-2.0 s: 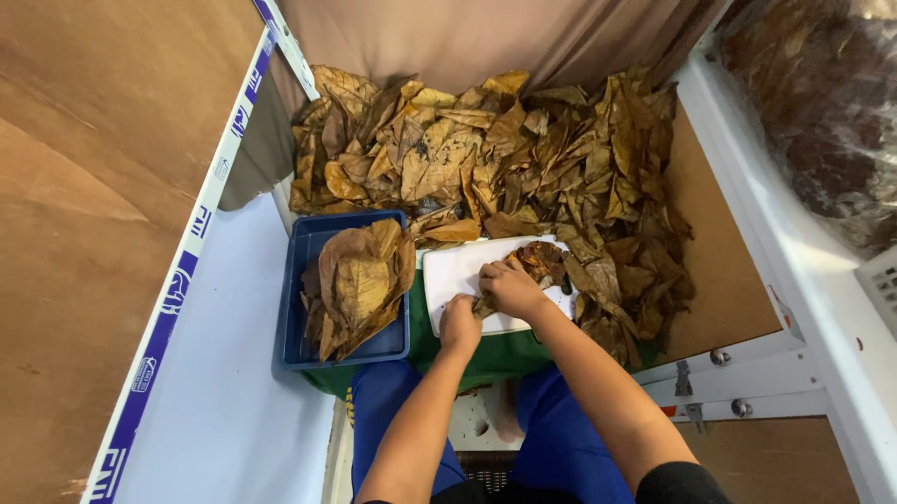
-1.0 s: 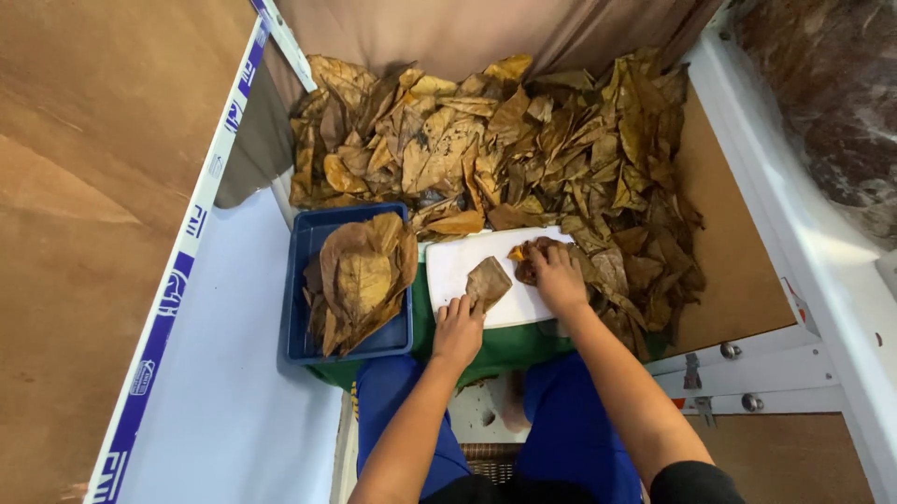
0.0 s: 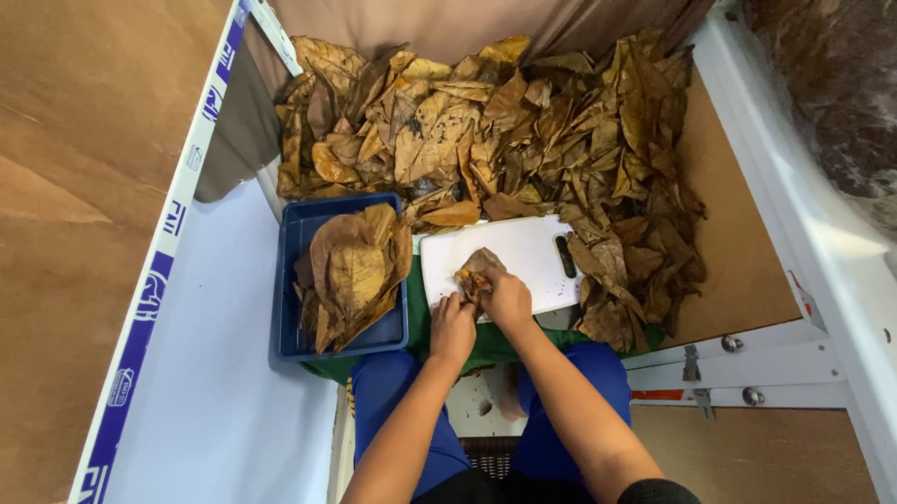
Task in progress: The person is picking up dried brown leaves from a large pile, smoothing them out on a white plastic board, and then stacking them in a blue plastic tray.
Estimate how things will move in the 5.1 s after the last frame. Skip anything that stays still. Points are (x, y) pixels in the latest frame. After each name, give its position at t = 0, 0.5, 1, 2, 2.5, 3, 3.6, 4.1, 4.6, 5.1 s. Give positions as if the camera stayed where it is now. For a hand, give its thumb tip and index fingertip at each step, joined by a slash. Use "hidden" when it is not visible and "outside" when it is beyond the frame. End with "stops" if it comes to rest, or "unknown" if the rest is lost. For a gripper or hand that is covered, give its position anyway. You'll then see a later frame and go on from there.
grey-brown dried leaf: (481, 269) (474, 282) (489, 276) (488, 286) (493, 275) (496, 266) (478, 285) (488, 275) (499, 264) (487, 273)
crumpled orange-brown rag: (476, 283) (476, 247) (542, 257) (505, 261) (531, 233) (471, 300) (470, 263) (503, 232) (497, 295) (504, 252)
left hand: (469, 316)/(471, 316) (476, 313)/(473, 316) (475, 312)/(478, 313) (470, 320)/(478, 313) (478, 317)/(482, 309) (475, 323)/(471, 321) (480, 316)/(483, 318) (483, 318)/(485, 316) (478, 314)/(484, 312) (486, 307)/(493, 300)
right hand: (486, 294)/(486, 278) (486, 255)/(489, 243) (550, 269)/(554, 252) (512, 269)/(518, 257) (528, 234)/(535, 229) (482, 306)/(480, 288) (484, 265)/(485, 256) (508, 242)/(510, 231) (504, 307)/(507, 293) (509, 264)/(517, 246)

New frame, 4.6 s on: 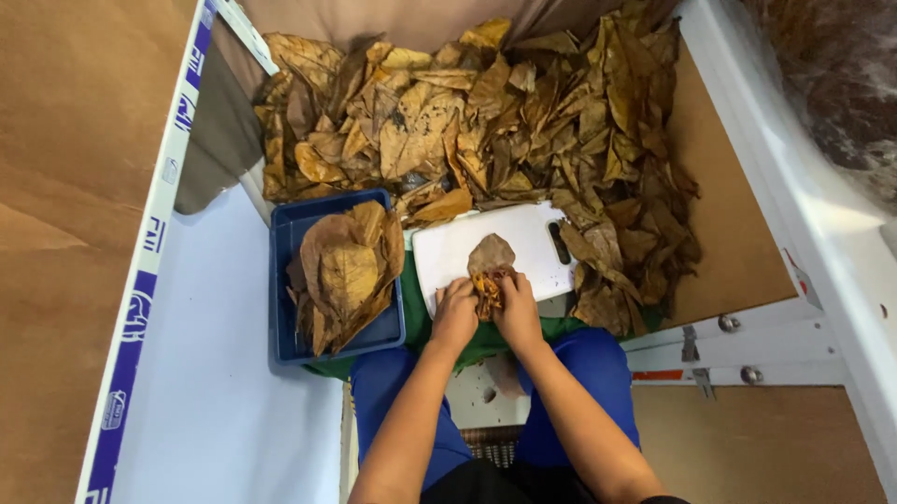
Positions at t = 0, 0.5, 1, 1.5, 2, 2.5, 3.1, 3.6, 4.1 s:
grey-brown dried leaf: (491, 258) (481, 269) (484, 263) (485, 256) (484, 266) (477, 271) (367, 236) (345, 253) (349, 257)
crumpled orange-brown rag: (489, 290) (495, 246) (516, 239) (487, 277) (504, 226) (516, 232) stops
small golden-tan dried leaf: (444, 207) (444, 207) (444, 207) (444, 207) (444, 207) (444, 207) (444, 207) (444, 207) (446, 225)
left hand: (472, 310)/(478, 307) (480, 302)/(486, 295) (484, 301)/(486, 292) (493, 328)/(492, 312) (482, 324)/(495, 306) (467, 318)/(477, 315) (357, 287)/(366, 265) (378, 284)/(371, 265) (425, 267)/(429, 243)
right hand: (497, 301)/(500, 287) (501, 257)/(508, 238) (523, 250)/(527, 231) (502, 287)/(505, 269) (523, 236)/(520, 229) (483, 323)/(473, 291) (370, 270)/(360, 263) (429, 246)/(419, 230) (461, 236)/(456, 232)

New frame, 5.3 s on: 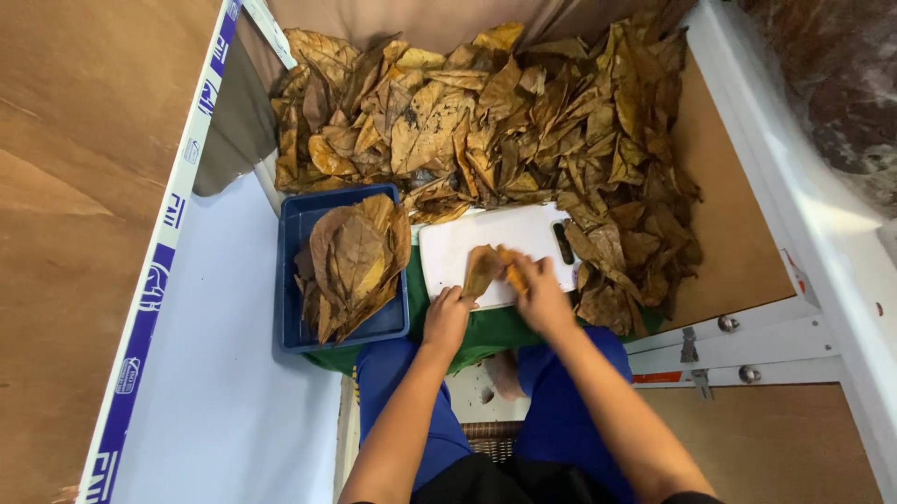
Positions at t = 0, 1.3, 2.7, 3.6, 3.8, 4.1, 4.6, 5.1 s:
crumpled orange-brown rag: (513, 272) (470, 246) (498, 245) (462, 286) (461, 284) (466, 272) (482, 252) (508, 231)
small golden-tan dried leaf: (481, 270) (468, 280) (476, 272) (490, 268) (491, 266) (471, 292) (477, 284) (484, 275)
right hand: (518, 288)/(515, 259) (475, 262)/(467, 240) (502, 262)/(504, 234) (467, 292)/(464, 290) (470, 288)/(466, 288) (469, 276)/(470, 275) (487, 260)/(489, 259) (511, 239)/(513, 231)

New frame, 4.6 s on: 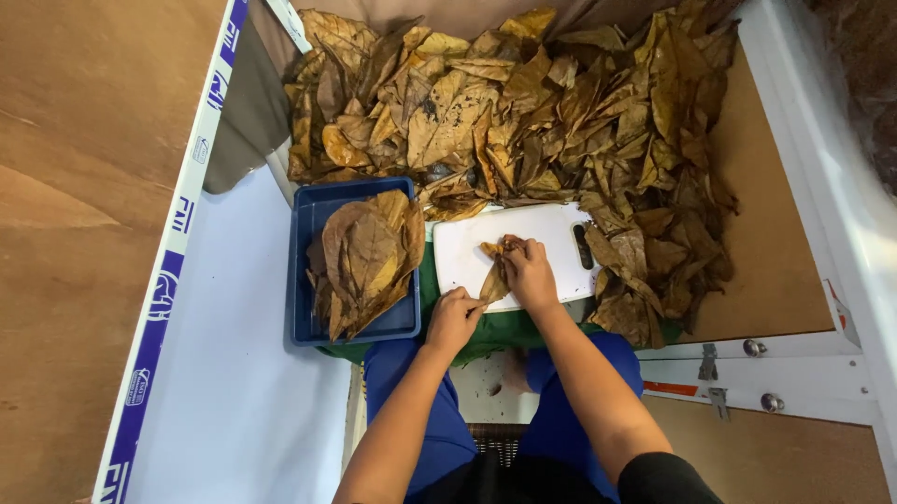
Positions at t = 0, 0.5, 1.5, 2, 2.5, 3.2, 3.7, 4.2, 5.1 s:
crumpled orange-brown rag: (502, 251) (530, 229) (483, 291) (492, 260) (513, 230) (477, 290) (480, 269) (507, 236) (550, 233)
small golden-tan dried leaf: (495, 283) (502, 275) (501, 267) (486, 288) (495, 273) (504, 265) (488, 291) (498, 278) (504, 271)
left hand: (481, 307)/(485, 301) (482, 312)/(488, 307) (479, 311)/(477, 316) (482, 313)/(483, 306) (484, 314)/(486, 305) (477, 313)/(479, 318) (481, 311)/(486, 311) (485, 313)/(491, 308) (488, 280)/(493, 277)
right hand: (506, 259)/(509, 258) (532, 238)/(535, 230) (492, 303)/(487, 289) (501, 273)/(500, 265) (522, 245)/(523, 233) (490, 300)/(479, 290) (493, 270)/(485, 267) (519, 247)/(512, 241) (516, 272)/(516, 271)

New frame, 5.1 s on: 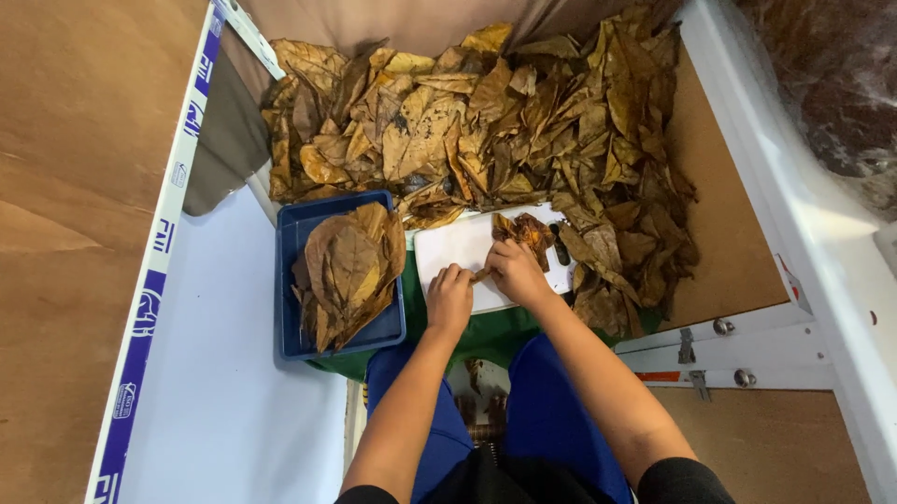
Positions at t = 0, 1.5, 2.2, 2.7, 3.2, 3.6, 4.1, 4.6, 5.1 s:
crumpled orange-brown rag: (524, 235) (524, 235) (469, 278) (473, 275) (473, 266) (480, 250) (505, 223) (519, 267) (460, 277)
small golden-tan dried leaf: (481, 274) (477, 278) (483, 269) (473, 291) (468, 289) (468, 277) (477, 268) (477, 270) (478, 262)
left hand: (466, 284)/(470, 281) (474, 296)/(461, 276) (459, 303)/(456, 303) (459, 301)/(463, 300) (476, 305)/(462, 282) (472, 294)/(461, 276) (474, 297)/(461, 276) (474, 298)/(462, 279) (463, 302)/(456, 287)
right hand: (492, 274)/(491, 273) (503, 282)/(503, 269) (472, 297)/(473, 278) (479, 289)/(482, 283) (479, 279)/(481, 266) (488, 263)/(495, 253) (505, 233)/(516, 226) (524, 291)/(533, 267) (473, 286)/(468, 284)

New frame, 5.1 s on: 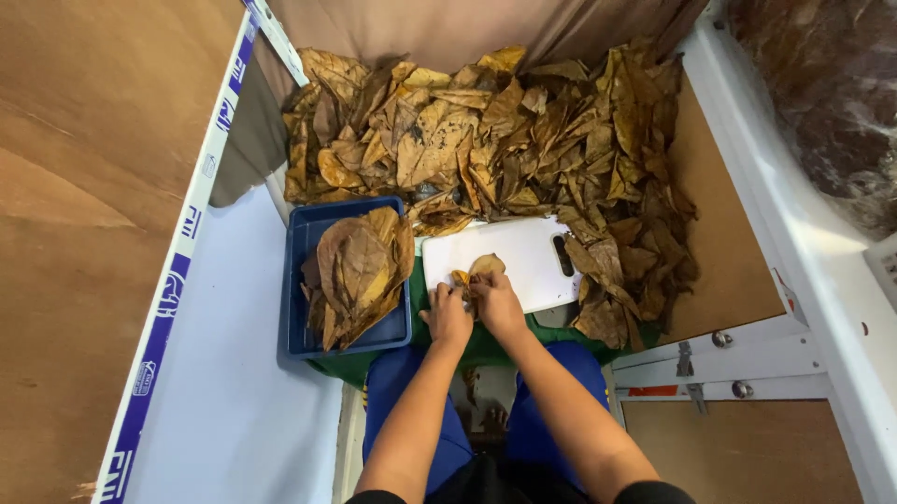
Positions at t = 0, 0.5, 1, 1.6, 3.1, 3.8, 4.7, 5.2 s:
crumpled orange-brown rag: (467, 284) (462, 266) (470, 243) (473, 282) (506, 229) (484, 280) (501, 230) (482, 279)
small golden-tan dried leaf: (486, 269) (472, 290) (475, 279) (484, 266) (484, 277) (487, 264) (483, 279) (487, 291)
left hand: (471, 307)/(464, 293) (472, 302)/(449, 277) (478, 302)/(467, 283) (472, 307)/(465, 305) (484, 305)/(466, 286) (476, 311)/(467, 290) (484, 308)/(468, 281) (481, 319)/(485, 312)
right hand: (480, 293)/(475, 291) (475, 271)/(471, 266) (482, 251)/(483, 242) (481, 296)/(480, 280) (510, 239)/(519, 227) (492, 292)/(495, 286) (508, 243)/(511, 244) (499, 291)/(491, 276)

